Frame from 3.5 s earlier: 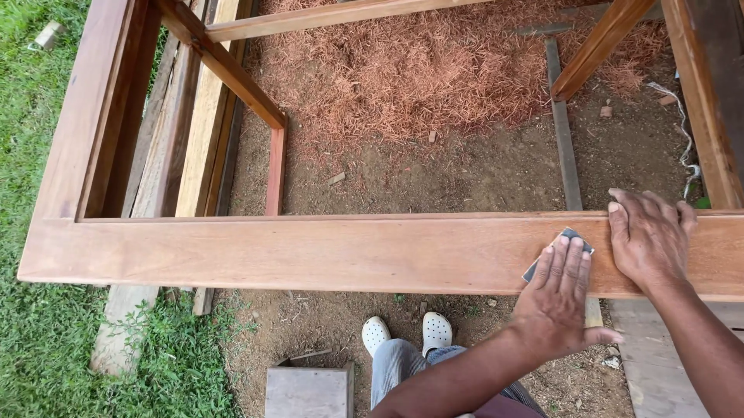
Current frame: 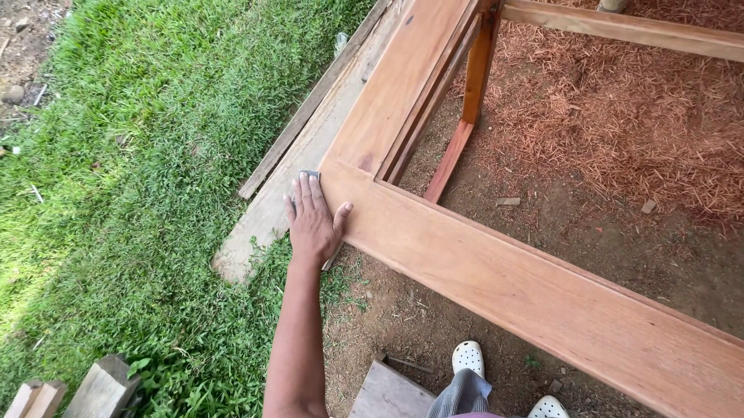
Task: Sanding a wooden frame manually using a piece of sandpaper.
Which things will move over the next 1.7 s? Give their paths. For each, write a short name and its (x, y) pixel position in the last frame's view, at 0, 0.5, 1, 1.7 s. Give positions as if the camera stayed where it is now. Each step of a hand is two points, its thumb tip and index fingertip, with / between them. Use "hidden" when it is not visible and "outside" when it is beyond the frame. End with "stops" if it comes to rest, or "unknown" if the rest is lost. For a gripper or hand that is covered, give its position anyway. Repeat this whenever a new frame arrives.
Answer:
dark grey piece of sandpaper: (307, 183) (360, 183) (445, 224) (700, 321)
left hand: (360, 204)/(319, 174) (411, 204)/(366, 169) (487, 274)/(453, 216) (730, 410)/(727, 321)

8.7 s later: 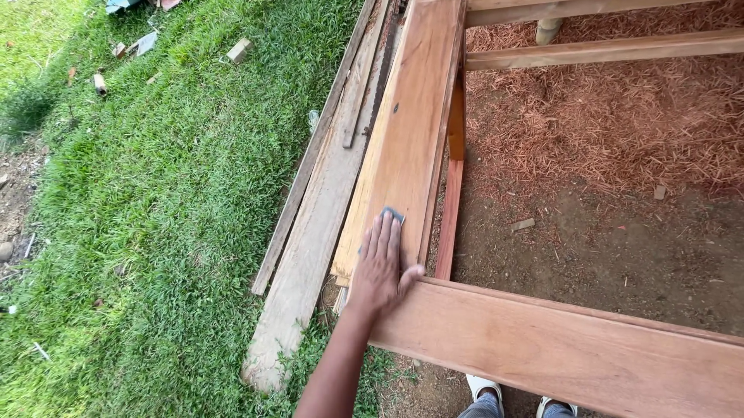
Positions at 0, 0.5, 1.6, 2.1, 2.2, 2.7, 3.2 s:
dark grey piece of sandpaper: (386, 226) (369, 204) (370, 307) (377, 272) (362, 276) (624, 333) (627, 322)
left hand: (425, 266)/(390, 219) (409, 240)/(372, 200) (425, 324)/(367, 298) (423, 291)/(376, 259) (416, 286)/(370, 259) outside/(636, 332) outside/(633, 324)

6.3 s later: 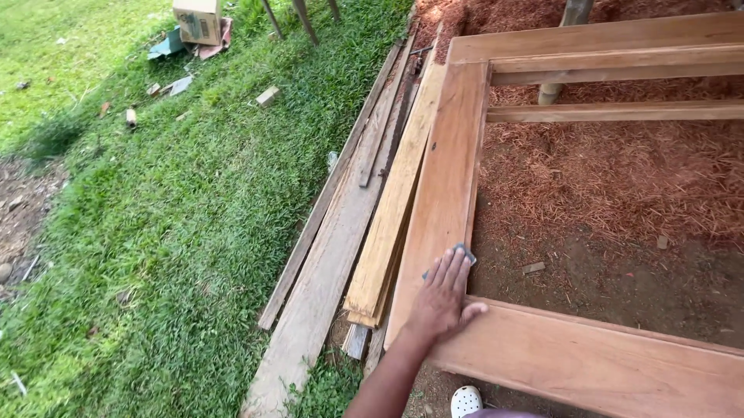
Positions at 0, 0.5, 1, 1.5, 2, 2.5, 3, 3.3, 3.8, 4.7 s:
dark grey piece of sandpaper: (452, 261) (446, 288) (463, 184) (432, 285) (437, 336) (426, 323) (474, 362) (462, 358) outside (503, 336)
left hand: (489, 309)/(460, 252) (475, 351)/(457, 287) (491, 221)/(472, 177) (472, 341)/(442, 284) (413, 388)/(384, 355) outside (393, 373)/(378, 351) (425, 317)/(404, 289) (419, 310)/(403, 277) (424, 312)/(406, 276)

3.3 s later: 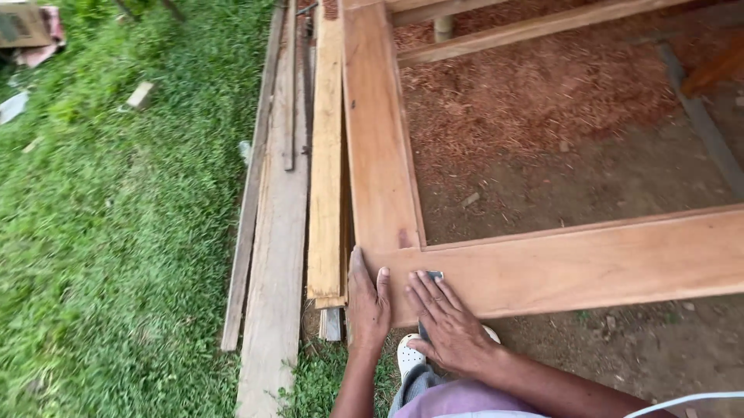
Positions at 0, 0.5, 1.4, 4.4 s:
dark grey piece of sandpaper: (429, 295) (648, 236) (458, 262) (691, 210)
right hand: (408, 343)/(416, 283) (610, 237)/(650, 211) (435, 299)/(460, 250) (648, 249)/(675, 207)

